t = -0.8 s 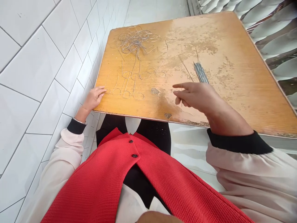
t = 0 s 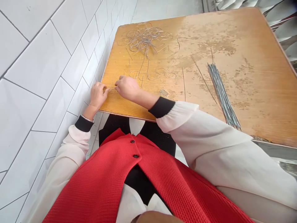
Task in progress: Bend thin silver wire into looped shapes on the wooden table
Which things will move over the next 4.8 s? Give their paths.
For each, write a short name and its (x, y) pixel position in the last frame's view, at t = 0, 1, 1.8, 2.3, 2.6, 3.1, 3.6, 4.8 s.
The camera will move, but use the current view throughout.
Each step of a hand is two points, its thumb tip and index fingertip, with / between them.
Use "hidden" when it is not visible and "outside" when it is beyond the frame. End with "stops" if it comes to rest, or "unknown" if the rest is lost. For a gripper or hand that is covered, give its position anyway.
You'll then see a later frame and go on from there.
thin silver wire with a loop: (111, 89) (110, 85) (120, 79) (120, 79) (119, 80) (119, 80) (119, 80) (121, 76)
left hand: (107, 89)/(106, 89) (111, 83)/(112, 84) (116, 78)/(116, 82) (118, 83)/(116, 87) (118, 81)/(117, 86) (116, 83)/(116, 87) (116, 81)/(118, 85) (118, 79)/(117, 82)
right hand: (117, 87)/(117, 89) (116, 89)/(112, 88) (124, 79)/(123, 86) (122, 79)/(120, 84) (123, 80)/(119, 82) (124, 80)/(118, 81) (123, 80)/(118, 82) (127, 74)/(125, 77)

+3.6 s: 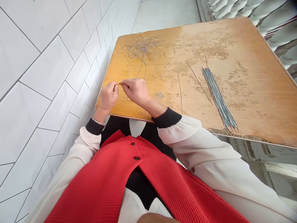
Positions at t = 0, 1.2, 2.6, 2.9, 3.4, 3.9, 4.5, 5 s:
right hand: (122, 84)/(117, 86) (126, 79)/(124, 81) (126, 87)/(122, 89) (126, 86)/(123, 89) (126, 86)/(122, 88) (125, 85)/(122, 88) (126, 88)/(125, 90) (128, 88)/(123, 90)

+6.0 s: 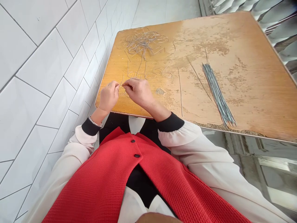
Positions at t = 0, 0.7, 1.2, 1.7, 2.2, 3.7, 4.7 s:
left hand: (117, 86)/(118, 89) (120, 88)/(119, 91) (123, 86)/(121, 89) (120, 88)/(119, 91) (123, 89)/(120, 92) (119, 88)/(120, 90) (121, 90)/(119, 92)
right hand: (126, 86)/(121, 88) (123, 84)/(123, 84) (127, 78)/(126, 84) (126, 83)/(125, 87) (124, 82)/(126, 89) (124, 88)/(127, 93) (128, 93)/(119, 93)

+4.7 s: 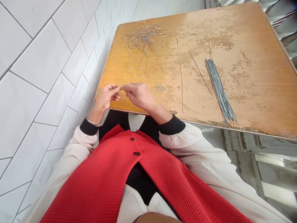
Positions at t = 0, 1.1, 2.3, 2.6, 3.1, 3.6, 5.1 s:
right hand: (128, 90)/(119, 89) (125, 90)/(121, 95) (126, 86)/(127, 90) (124, 85)/(126, 91) (122, 88)/(124, 95) (122, 87)/(126, 93) (119, 93)/(126, 97)

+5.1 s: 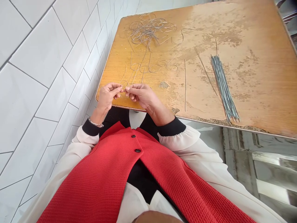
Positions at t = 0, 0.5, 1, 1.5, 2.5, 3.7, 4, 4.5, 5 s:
thin silver wire with a loop: (124, 87) (125, 87) (125, 87) (127, 87) (131, 91) (126, 90) stops
left hand: (123, 87)/(121, 88) (124, 87)/(121, 89) (122, 86)/(120, 87) (124, 88)/(122, 90) (129, 97)/(128, 98) (124, 89)/(122, 92) (125, 88)/(122, 92) (124, 90)/(123, 93) (124, 90)/(123, 93)
right hand: (121, 89)/(128, 93) (123, 88)/(127, 92) (127, 84)/(129, 91) (131, 78)/(131, 82) (136, 65)/(135, 76) (126, 92)/(125, 94) (125, 91)/(125, 94) (124, 88)/(126, 92) (124, 88)/(128, 93)

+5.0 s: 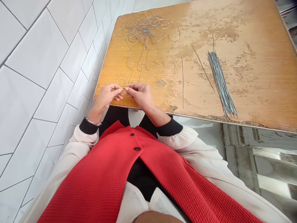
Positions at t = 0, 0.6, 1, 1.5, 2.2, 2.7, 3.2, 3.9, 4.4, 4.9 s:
thin silver wire with a loop: (124, 88) (124, 88) (123, 87) (125, 87) (125, 84) (123, 85) (123, 86) (123, 85) (121, 84) (130, 84)
left hand: (122, 89)/(121, 92) (122, 89)/(122, 93) (122, 88)/(121, 92) (122, 84)/(121, 88) (124, 86)/(125, 90) (121, 82)/(125, 90) (122, 89)/(122, 91) (121, 85)/(122, 88) (118, 89)/(120, 88) (109, 80)/(110, 76)
right hand: (122, 87)/(126, 92) (124, 90)/(125, 93) (122, 90)/(124, 91) (126, 84)/(127, 90) (126, 85)/(122, 85) (127, 86)/(122, 88) (125, 86)/(122, 90) (127, 86)/(122, 87) (124, 86)/(120, 88) (137, 86)/(132, 88)

